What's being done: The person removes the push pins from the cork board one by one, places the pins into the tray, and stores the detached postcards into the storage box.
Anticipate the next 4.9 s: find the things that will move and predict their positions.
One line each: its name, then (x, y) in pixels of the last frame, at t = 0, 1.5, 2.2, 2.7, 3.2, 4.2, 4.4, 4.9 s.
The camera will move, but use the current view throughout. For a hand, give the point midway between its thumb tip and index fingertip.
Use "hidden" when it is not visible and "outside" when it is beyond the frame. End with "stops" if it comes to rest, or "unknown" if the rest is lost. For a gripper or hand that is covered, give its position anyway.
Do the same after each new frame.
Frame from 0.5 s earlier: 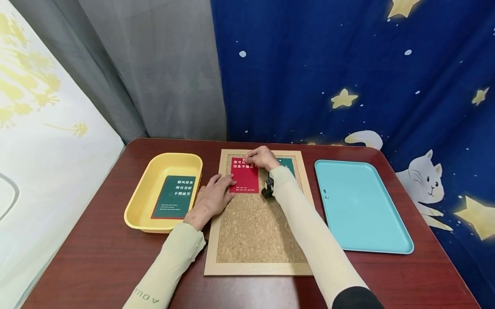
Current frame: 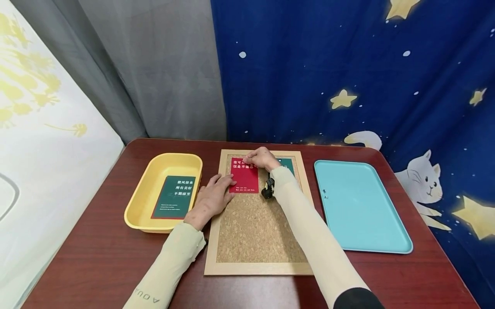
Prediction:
small push pin: (244, 160) (245, 159) (252, 158) (260, 158) (270, 158) (288, 163) (291, 164) (302, 166)
right hand: (240, 161) (241, 159) (247, 158) (257, 158) (267, 159) (284, 164) (287, 164) (298, 166)

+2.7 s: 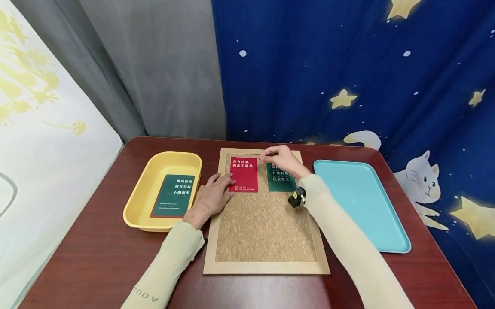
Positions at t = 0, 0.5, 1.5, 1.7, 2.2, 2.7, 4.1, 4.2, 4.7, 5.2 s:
small push pin: (260, 157) (270, 157) (287, 162) (290, 163) (301, 165) (310, 170) (322, 182) (322, 182) hidden hidden
right hand: (256, 158) (267, 158) (284, 163) (287, 164) (298, 165) (306, 170) (319, 181) (320, 182) (316, 176) (301, 173)

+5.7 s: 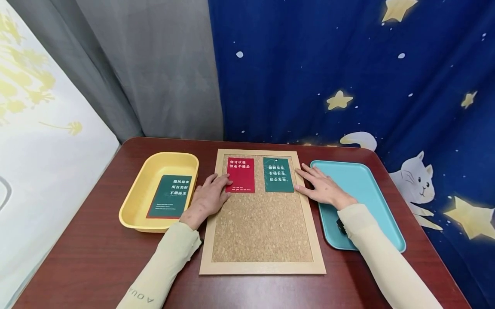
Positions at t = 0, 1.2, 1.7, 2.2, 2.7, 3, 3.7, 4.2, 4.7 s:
left hand: (226, 189) (227, 187) (225, 180) (222, 171) (222, 165) (224, 165) (226, 166) (227, 165) (229, 163)

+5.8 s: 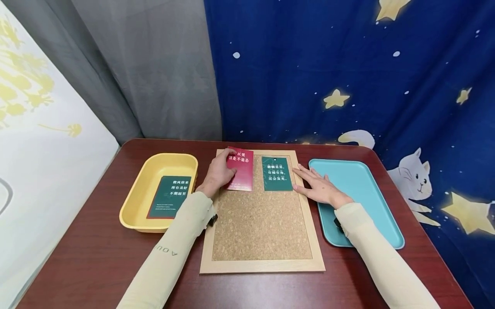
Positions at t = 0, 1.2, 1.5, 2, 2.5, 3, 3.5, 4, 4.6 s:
red postcard with white text: (240, 170) (240, 164) (239, 162) (232, 163) (222, 165) (210, 167) (202, 169) (193, 170) (182, 172)
left hand: (231, 161) (234, 157) (232, 156) (226, 156) (215, 157) (203, 160) (195, 162) (186, 162) (174, 163)

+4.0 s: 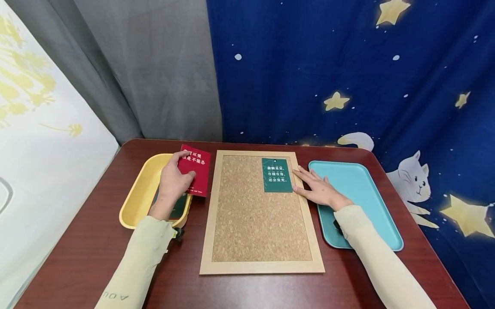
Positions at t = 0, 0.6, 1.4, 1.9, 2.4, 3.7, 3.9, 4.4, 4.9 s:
red postcard with white text: (193, 171) (182, 172) (173, 177) (169, 181) (168, 185) (170, 189) stops
left hand: (186, 162) (175, 164) (164, 168) (159, 174) (159, 178) (158, 180) (159, 181) (161, 187) (159, 189)

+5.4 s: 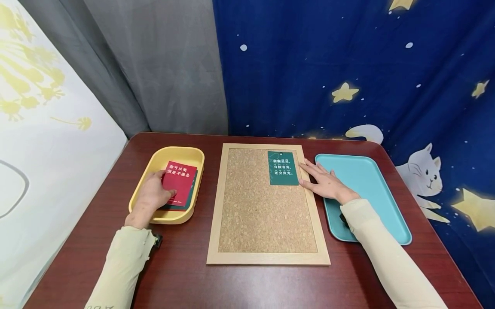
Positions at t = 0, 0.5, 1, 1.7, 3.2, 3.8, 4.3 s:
left hand: (164, 182) (165, 182) (166, 182) (171, 169) (232, 172) (245, 174) (257, 176)

